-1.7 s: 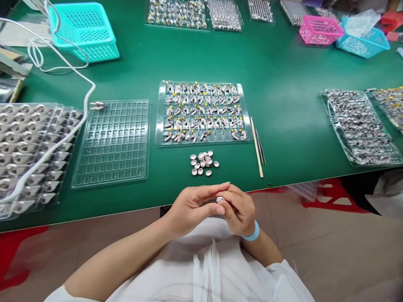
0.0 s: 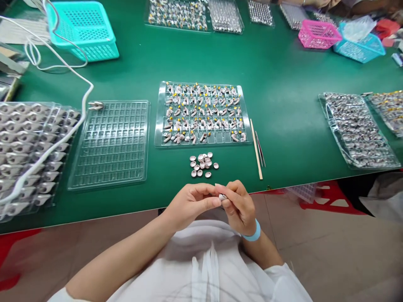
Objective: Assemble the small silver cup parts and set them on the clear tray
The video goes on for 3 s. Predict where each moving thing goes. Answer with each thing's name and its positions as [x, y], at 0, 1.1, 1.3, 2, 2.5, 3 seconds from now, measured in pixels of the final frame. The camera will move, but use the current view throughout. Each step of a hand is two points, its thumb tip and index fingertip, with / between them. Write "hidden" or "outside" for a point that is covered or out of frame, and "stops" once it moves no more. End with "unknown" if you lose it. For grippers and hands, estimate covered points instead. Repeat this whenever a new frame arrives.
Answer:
assembled silver cup part: [222, 197] [218, 207] [218, 206] [214, 206] [213, 202] [219, 194]
left hand: [224, 200]/[228, 198] [220, 210]/[218, 193] [220, 210]/[223, 194] [219, 215]/[224, 199] [218, 212]/[222, 197] [218, 199]/[217, 190]
right hand: [226, 203]/[218, 187] [223, 210]/[213, 199] [222, 210]/[213, 199] [220, 211]/[211, 199] [218, 209]/[209, 196] [221, 199]/[217, 184]

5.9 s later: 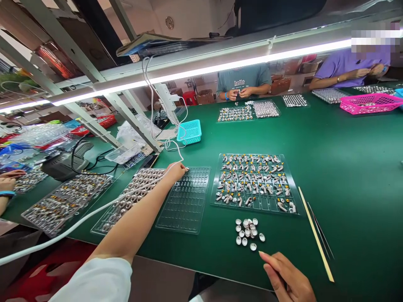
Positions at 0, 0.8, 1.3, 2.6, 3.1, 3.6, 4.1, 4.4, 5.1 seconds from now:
small component with yellow tab: [281, 205] [281, 205] [280, 204] [267, 267] [269, 272] [268, 270] [268, 274] [266, 279] [265, 279]
left hand: [187, 169]/[184, 168] [255, 243]/[259, 230] [254, 240]/[259, 233] [260, 271]/[266, 272] [261, 270]/[266, 270] [260, 270]/[264, 271] [256, 268]/[262, 276] [254, 271]/[255, 279] [250, 270]/[250, 279]

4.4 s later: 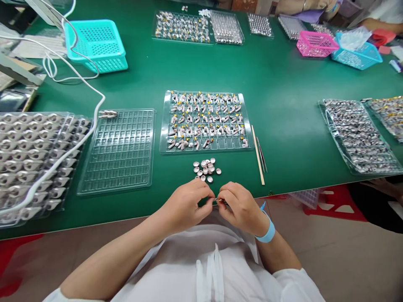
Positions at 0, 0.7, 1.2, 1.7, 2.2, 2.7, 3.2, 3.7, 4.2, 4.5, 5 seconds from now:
small component with yellow tab: [220, 200] [220, 201] [230, 190] [234, 189] [239, 190] [231, 201] [225, 203] [230, 192] [226, 190] stops
small silver cup: [219, 171] [219, 171] [219, 171] [219, 171] [224, 175] [223, 185] [218, 190] [221, 193] stops
tiny white ring: hidden [213, 202] [210, 191] [207, 204] stops
left hand: [211, 198]/[212, 203] [208, 199]/[207, 205] [205, 189]/[207, 195] [214, 176]/[217, 175] [222, 173]/[221, 176] [221, 189]/[225, 184] [217, 192]/[223, 186] [220, 196]/[222, 191] [220, 195]/[220, 190] [219, 194]/[220, 190] [217, 194]/[221, 192]
right hand: [222, 201]/[220, 205] [220, 202]/[218, 205] [232, 191]/[231, 194] [236, 188]/[235, 192] [240, 188]/[239, 192] [233, 203]/[231, 204] [226, 205]/[224, 207] [229, 192]/[230, 199] [226, 191]/[227, 197] stops

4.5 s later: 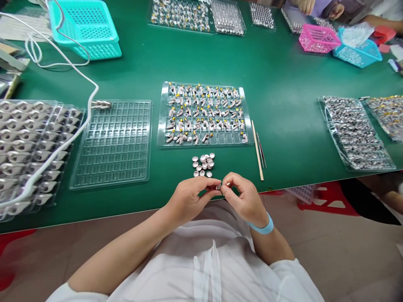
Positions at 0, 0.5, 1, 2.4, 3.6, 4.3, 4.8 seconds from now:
small component with yellow tab: [225, 185] [225, 186] [225, 186] [219, 188] [217, 191] [219, 188] [224, 188]
left hand: [219, 189]/[220, 185] [216, 189]/[221, 187] [216, 191]/[222, 190] [216, 186]/[216, 186] [215, 190]/[213, 189] [216, 188]/[215, 187] [219, 189]/[220, 184]
right hand: [224, 187]/[225, 192] [224, 188]/[226, 193] [222, 189]/[225, 193] [222, 192]/[219, 186] [220, 194]/[216, 188] [222, 190]/[221, 184] [228, 189]/[225, 183]

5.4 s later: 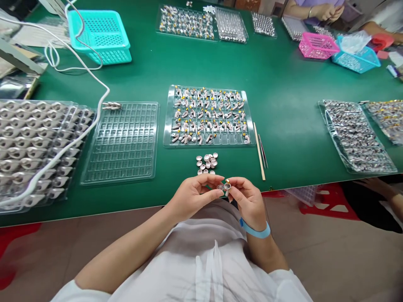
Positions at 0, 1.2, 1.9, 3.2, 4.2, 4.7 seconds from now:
small component with yellow tab: [227, 186] [219, 183] [220, 185] [222, 186] [222, 189] [221, 189]
small silver cup: [221, 186] [212, 184] [212, 185] [219, 187] [220, 191] [219, 191]
right hand: [231, 188]/[228, 182] [225, 192]/[226, 182] [228, 191]/[224, 189] [228, 188]/[226, 190] [230, 192]/[224, 192] [228, 190]/[225, 194]

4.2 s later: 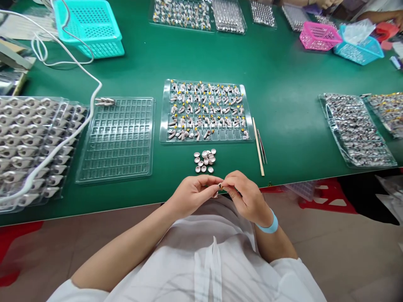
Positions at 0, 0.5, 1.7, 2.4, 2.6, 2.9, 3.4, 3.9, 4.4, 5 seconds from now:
small component with yellow tab: [220, 185] [219, 186] [219, 183] [213, 181] [210, 181] [209, 181] [209, 181] [217, 181] stops
small silver cup: [218, 187] [217, 188] [217, 184] [212, 182] [209, 182] [208, 182] [209, 182] [215, 183] stops
left hand: [222, 188]/[225, 185] [219, 189]/[224, 185] [220, 185]/[224, 184] [215, 182]/[217, 182] [212, 181]/[215, 182] [210, 181]/[215, 183] [211, 180]/[215, 180] [218, 181]/[222, 176] [219, 182]/[224, 181] [216, 183]/[223, 182]
right hand: [228, 188]/[222, 189] [226, 187]/[223, 190] [224, 183]/[221, 185] [223, 183]/[219, 184] [223, 184]/[219, 184] [219, 186]/[215, 186] [220, 185]/[216, 184] stops

